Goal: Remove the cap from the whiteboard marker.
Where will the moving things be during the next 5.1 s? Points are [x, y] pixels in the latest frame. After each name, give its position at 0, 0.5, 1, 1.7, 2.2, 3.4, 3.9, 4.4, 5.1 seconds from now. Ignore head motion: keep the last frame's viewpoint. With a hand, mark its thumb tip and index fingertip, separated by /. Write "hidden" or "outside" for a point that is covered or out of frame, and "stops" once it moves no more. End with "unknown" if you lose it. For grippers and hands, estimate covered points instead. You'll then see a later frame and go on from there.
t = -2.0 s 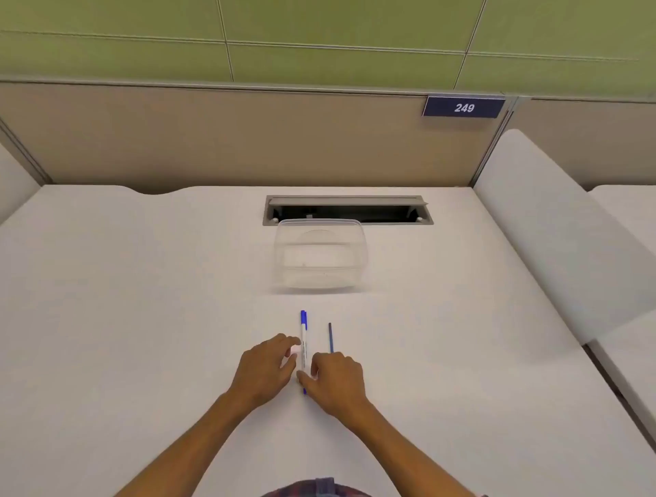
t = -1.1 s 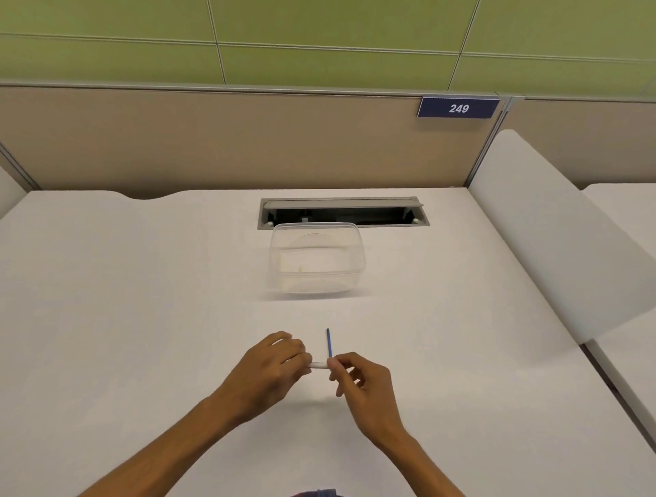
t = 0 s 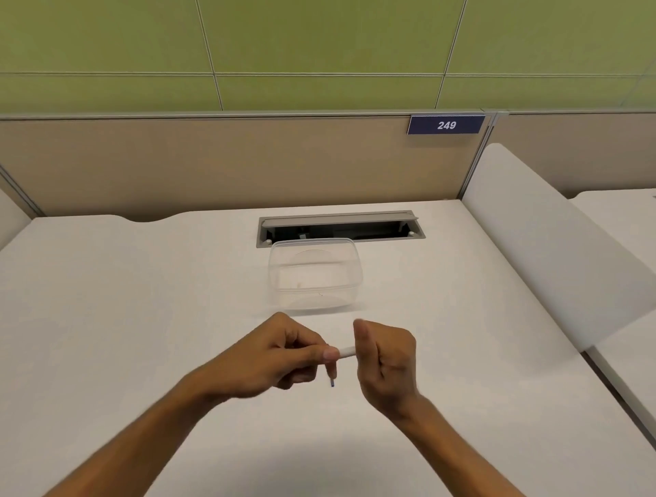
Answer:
white and blue whiteboard marker: [303, 357] [295, 333] [303, 339] [303, 324] [290, 305] [295, 304] [286, 293] [290, 301] [291, 297]
left hand: [337, 343]/[335, 370] [330, 340]/[309, 342] [338, 341]/[324, 361] [335, 320]/[321, 347] [326, 310]/[304, 303] [327, 304]/[312, 326] [301, 297]/[289, 300] [317, 305]/[313, 316] [314, 302]/[304, 316]
right hand: [363, 308]/[369, 351] [357, 299]/[375, 350] [366, 294]/[379, 338] [367, 279]/[377, 329] [360, 278]/[372, 330] [361, 279]/[362, 322] [353, 281]/[360, 320] [364, 286]/[359, 311] [358, 283]/[359, 320]

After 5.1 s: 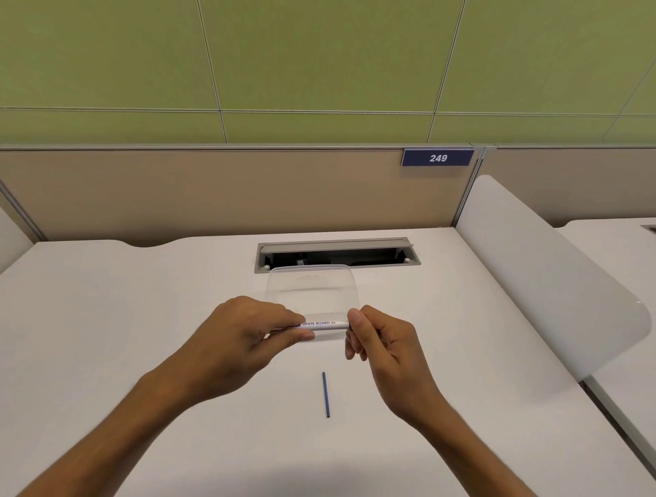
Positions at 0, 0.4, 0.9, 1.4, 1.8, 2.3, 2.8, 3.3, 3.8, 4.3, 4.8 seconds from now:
white and blue whiteboard marker: [287, 326] [284, 323] [290, 328] [284, 326] [285, 321] [282, 315] [282, 310] [279, 306] [281, 304] [276, 307] [282, 311]
small blue end cap: hidden hidden hidden [351, 326] hidden hidden hidden [351, 309] hidden hidden hidden
left hand: [309, 331]/[300, 344] [304, 329]/[302, 335] [312, 331]/[299, 347] [303, 333]/[291, 337] [305, 326]/[290, 338] [303, 322]/[297, 334] [304, 321]/[289, 327] [303, 316]/[286, 322] [304, 318]/[287, 326] [303, 316]/[287, 328] [307, 315]/[283, 336]
right hand: [352, 312]/[354, 348] [353, 314]/[347, 336] [360, 310]/[363, 340] [354, 310]/[353, 352] [352, 306]/[356, 342] [355, 305]/[356, 329] [353, 298]/[359, 338] [358, 293]/[355, 328] [350, 296]/[356, 336] [354, 296]/[355, 328] [363, 294]/[364, 323]

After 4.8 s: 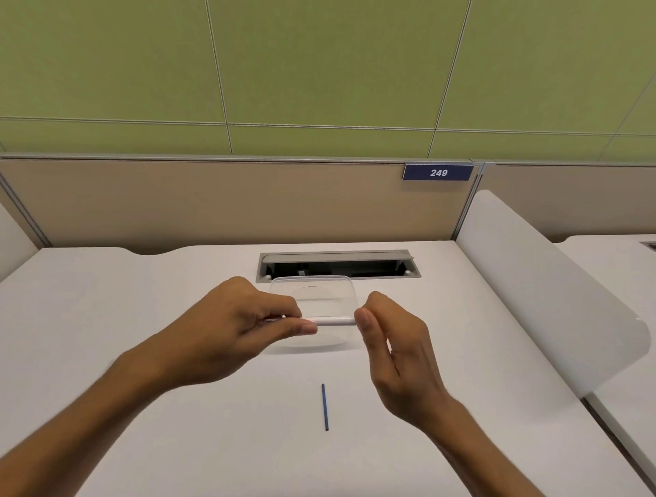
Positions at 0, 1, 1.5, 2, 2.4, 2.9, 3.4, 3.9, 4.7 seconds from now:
white and blue whiteboard marker: [285, 321] [290, 329] [291, 297] [287, 308] [294, 302] [293, 309] [288, 298] [280, 307] [278, 305]
left hand: [309, 325]/[285, 345] [311, 324]/[291, 351] [313, 313]/[291, 314] [312, 317]/[297, 331] [318, 314]/[296, 322] [317, 314]/[297, 333] [311, 311]/[291, 314] [306, 312]/[293, 327] [306, 309]/[292, 320]
right hand: [364, 305]/[365, 334] [370, 299]/[372, 327] [361, 270]/[375, 331] [368, 274]/[376, 322] [362, 272]/[379, 328] [373, 283]/[374, 312] [356, 286]/[363, 327] [354, 302]/[349, 315] [358, 300]/[349, 324]

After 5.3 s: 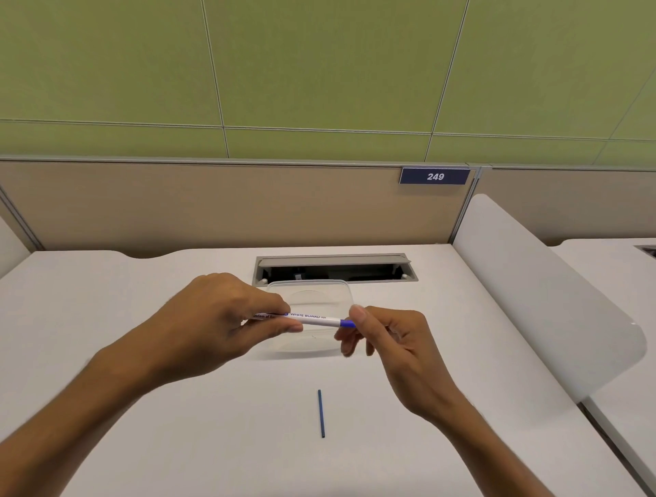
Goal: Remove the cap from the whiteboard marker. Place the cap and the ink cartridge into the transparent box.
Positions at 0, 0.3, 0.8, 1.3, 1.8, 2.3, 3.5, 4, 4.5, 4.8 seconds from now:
white and blue whiteboard marker: [269, 316] [268, 317] [257, 315] [242, 324] [232, 356] [230, 368] [245, 368] [277, 365] [268, 395] [264, 406]
small blue end cap: [348, 324] [344, 324] [340, 323] [330, 333] [304, 399] [292, 411] stops
left hand: [296, 322]/[284, 333] [293, 322]/[282, 334] [283, 324]/[275, 332] [263, 329]/[250, 337] [253, 358]/[247, 368] [249, 371]/[242, 380] [244, 367]/[247, 378] [219, 353]/[228, 340] [223, 445]/[218, 409] [222, 445]/[217, 408]
right hand: [351, 308]/[337, 341] [342, 318]/[338, 341] [342, 330]/[338, 322] [345, 347]/[343, 339] [306, 403]/[307, 405] [291, 419]/[296, 424] [289, 369]/[287, 361] [281, 382]/[281, 381] [264, 412]/[263, 410] [261, 419]/[263, 415]

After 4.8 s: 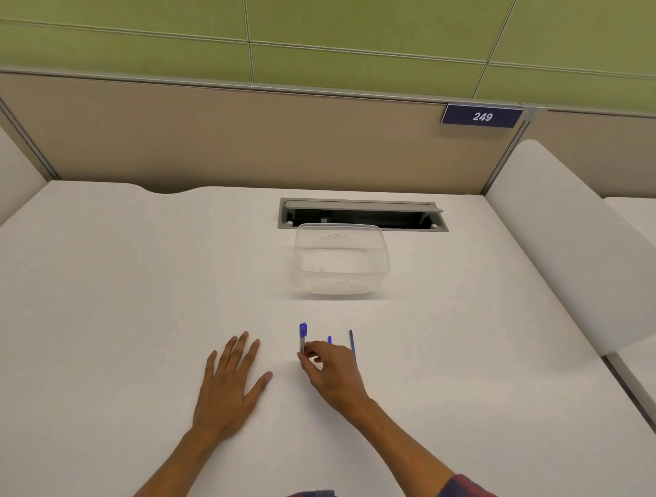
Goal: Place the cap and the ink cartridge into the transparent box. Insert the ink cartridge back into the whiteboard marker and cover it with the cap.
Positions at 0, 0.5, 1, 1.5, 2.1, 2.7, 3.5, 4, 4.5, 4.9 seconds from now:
white and blue whiteboard marker: [302, 341] [308, 322] [316, 281] [302, 343] [269, 337] [253, 331] [264, 328] [277, 325] [284, 325] [286, 326]
thin dark blue ink cartridge: hidden [303, 354] [304, 335] [304, 335] [304, 335] [311, 297] [341, 287] stops
thin dark blue ink cartridge: [353, 345] [353, 345] [353, 345] [353, 345] [353, 345] [353, 345] [353, 345] [354, 323] stops
left hand: [265, 373]/[255, 341] [265, 373]/[255, 341] [265, 374]/[256, 343] [278, 363]/[269, 327] [256, 340]/[256, 339] [238, 340]/[242, 332] [249, 336]/[253, 329] [261, 333]/[267, 324] [268, 334]/[274, 325] [270, 333]/[276, 327]
right hand: [301, 352]/[301, 349] [305, 333]/[305, 332] [312, 299]/[313, 295] [311, 347]/[310, 344] [316, 322]/[313, 324] [315, 295]/[318, 301] [352, 325]/[359, 327] [356, 333]/[353, 335] [354, 323]/[348, 323] [354, 323]/[348, 323]

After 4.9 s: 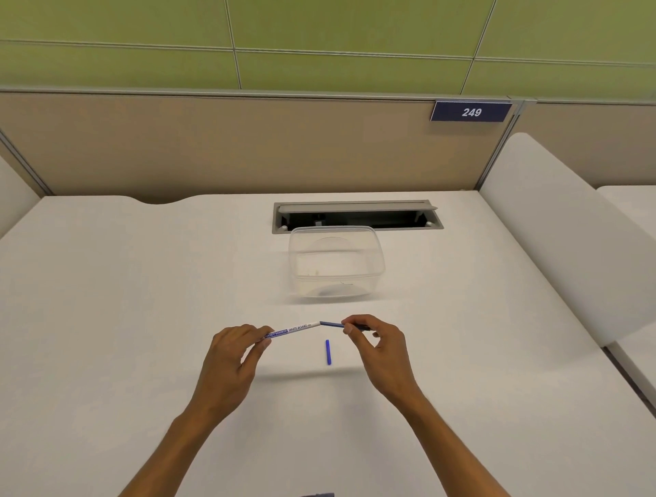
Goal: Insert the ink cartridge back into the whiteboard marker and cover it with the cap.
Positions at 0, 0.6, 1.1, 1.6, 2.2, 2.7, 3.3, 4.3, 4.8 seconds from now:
white and blue whiteboard marker: [281, 332] [293, 339] [286, 339] [276, 337] [280, 334] [283, 338] [289, 339] stops
small blue end cap: [328, 353] [328, 353] [328, 353] [325, 343] [328, 318] [330, 325] [334, 331] [335, 331] hidden
left hand: [264, 340]/[271, 333] [275, 350]/[282, 342] [276, 349]/[285, 349] [269, 345]/[277, 345] [268, 344]/[277, 340] [269, 346]/[278, 342] [279, 344]/[283, 348] [284, 343]/[289, 347] [285, 343]/[287, 349]
right hand: [349, 326]/[342, 326] [346, 316]/[346, 310] [336, 331]/[331, 334] [328, 347]/[330, 353] [339, 321]/[334, 321] [340, 326]/[334, 323] [333, 329]/[333, 335] stops

